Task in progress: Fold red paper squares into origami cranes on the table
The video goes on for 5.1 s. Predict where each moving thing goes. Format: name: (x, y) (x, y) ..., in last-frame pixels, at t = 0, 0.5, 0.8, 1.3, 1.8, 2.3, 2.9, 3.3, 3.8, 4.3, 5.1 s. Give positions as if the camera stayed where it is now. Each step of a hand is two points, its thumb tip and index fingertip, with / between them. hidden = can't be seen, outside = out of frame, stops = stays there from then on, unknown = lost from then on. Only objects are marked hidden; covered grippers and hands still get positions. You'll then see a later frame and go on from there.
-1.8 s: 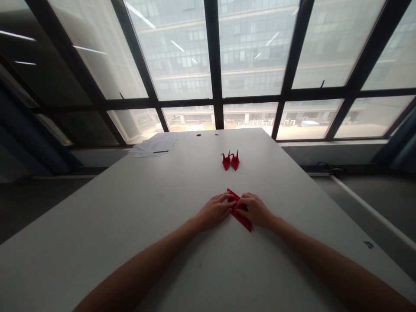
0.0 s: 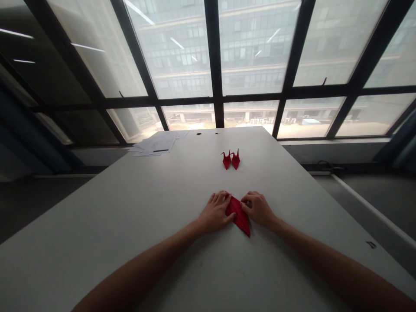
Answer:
red origami paper crane: (238, 213) (237, 214) (236, 214) (234, 211) (238, 214) (238, 216) (236, 215) (235, 214) (236, 202) (235, 203) (235, 198)
left hand: (235, 215)/(233, 196) (235, 215)/(236, 195) (236, 215)/(236, 197) (225, 199)/(225, 187) (232, 210)/(237, 197) (231, 207)/(237, 201) (229, 206)/(230, 199) (227, 210)/(224, 208) (229, 200)/(228, 200) (233, 212)/(236, 202) (227, 207)/(222, 189)
right hand: (242, 203)/(241, 205) (237, 210)/(236, 214) (235, 213)/(230, 211) (233, 219)/(227, 210) unknown

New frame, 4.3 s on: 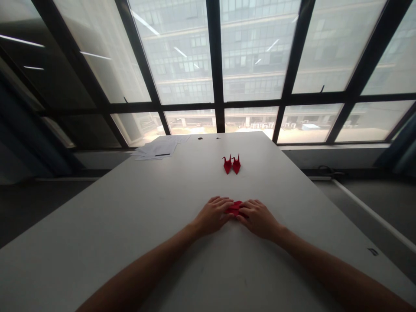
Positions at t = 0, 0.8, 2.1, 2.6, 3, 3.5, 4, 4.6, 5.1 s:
left hand: (235, 217)/(238, 207) (228, 212)/(224, 193) (232, 209)/(232, 211) (233, 210)/(237, 203) (223, 217)/(218, 200) (231, 223)/(224, 205) (236, 218)/(238, 206) (236, 217)/(241, 210) (234, 212)/(238, 205)
right hand: (238, 216)/(238, 215) (238, 217)/(236, 199) (241, 206)/(237, 208) (237, 218)/(230, 204) (237, 221)/(231, 204) (236, 222)/(231, 205) (243, 203)/(241, 210) (246, 206)/(241, 200) (240, 216)/(238, 210)

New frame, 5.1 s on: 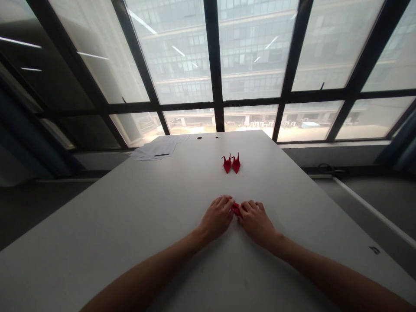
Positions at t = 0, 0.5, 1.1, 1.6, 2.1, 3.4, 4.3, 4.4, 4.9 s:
red origami paper crane: (237, 209) (238, 208) (235, 208) (235, 208) (240, 208) (237, 203) (236, 194) (236, 195) (238, 198)
left hand: (234, 211)/(238, 205) (241, 221)/(240, 204) (228, 211)/(221, 196) (228, 213)/(221, 197) (240, 227)/(237, 205) (230, 209)/(236, 205) (233, 201)/(233, 201) (233, 201)/(233, 201) (237, 205)/(231, 202)
right hand: (240, 215)/(238, 210) (242, 217)/(236, 205) (237, 220)/(236, 205) (238, 220)/(235, 205) (240, 210)/(243, 194) (238, 206)/(234, 214) (238, 198)/(240, 197) (237, 199)/(237, 198) (238, 200)/(237, 200)

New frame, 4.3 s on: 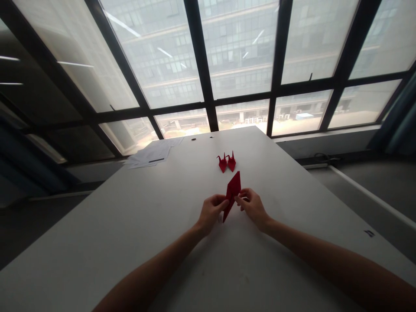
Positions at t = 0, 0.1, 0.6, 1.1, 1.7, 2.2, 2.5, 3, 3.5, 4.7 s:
red origami paper crane: (232, 193) (232, 194) (235, 197) (234, 198) (238, 197) (238, 196) (240, 196) (236, 202) (234, 205) (239, 210)
left hand: (230, 200)/(230, 200) (230, 200)/(230, 200) (234, 204)/(228, 201) (235, 204)/(233, 205) (237, 208)/(235, 208) (228, 202)/(229, 202) (231, 206)/(229, 200) (233, 210)/(235, 207) (232, 204)/(229, 202) (237, 208)/(236, 213)
right hand: (234, 197)/(236, 195) (233, 198)/(234, 197) (234, 199)/(234, 199) (234, 200)/(234, 201) (236, 199)/(238, 196) (238, 198)/(236, 195) (240, 196)/(237, 195) (236, 204)/(233, 204) (233, 211)/(229, 210) (236, 199)/(237, 202)

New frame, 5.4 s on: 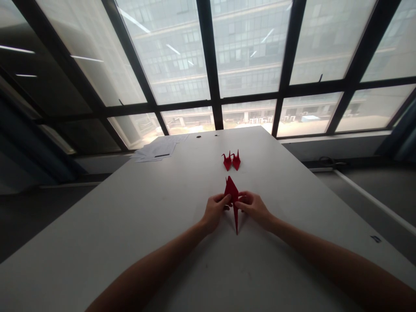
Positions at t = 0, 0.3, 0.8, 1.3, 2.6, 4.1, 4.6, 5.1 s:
red origami paper crane: (232, 194) (232, 195) (228, 192) (229, 193) (231, 195) (238, 207) (235, 206) (235, 206)
left hand: (232, 195)/(235, 197) (235, 200)/(236, 197) (231, 196)/(230, 194) (235, 200)/(234, 199) (237, 204)/(238, 202) (240, 208)/(241, 211) (239, 204)/(240, 209) (235, 199)/(236, 206)
right hand: (236, 201)/(235, 196) (235, 204)/(238, 194) (234, 210)/(235, 206) (242, 200)/(241, 202) (239, 200)/(238, 205) (241, 197)/(242, 200) (238, 200)/(239, 204) (239, 197)/(239, 204)

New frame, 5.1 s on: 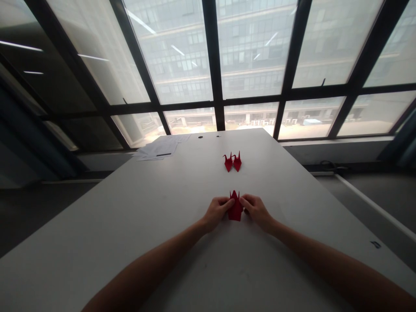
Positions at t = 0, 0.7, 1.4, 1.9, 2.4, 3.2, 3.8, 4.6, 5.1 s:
red origami paper crane: (235, 207) (237, 198) (237, 203) (238, 209) (239, 211) (240, 207) (240, 205) (241, 204) (240, 201)
left hand: (235, 200)/(237, 207) (230, 195)/(236, 194) (235, 201)/(234, 206) (237, 203)/(235, 208) (238, 205)/(234, 210) (233, 201)/(233, 196) (234, 202)/(230, 202) (233, 196)/(235, 197) (238, 202)/(235, 205)
right hand: (239, 198)/(239, 205) (237, 203)/(236, 202) (238, 200)/(237, 203) (240, 199)/(241, 204) (242, 195)/(240, 202) (237, 208)/(235, 208) (238, 206)/(237, 207) (237, 205)/(236, 203) (239, 201)/(236, 200)

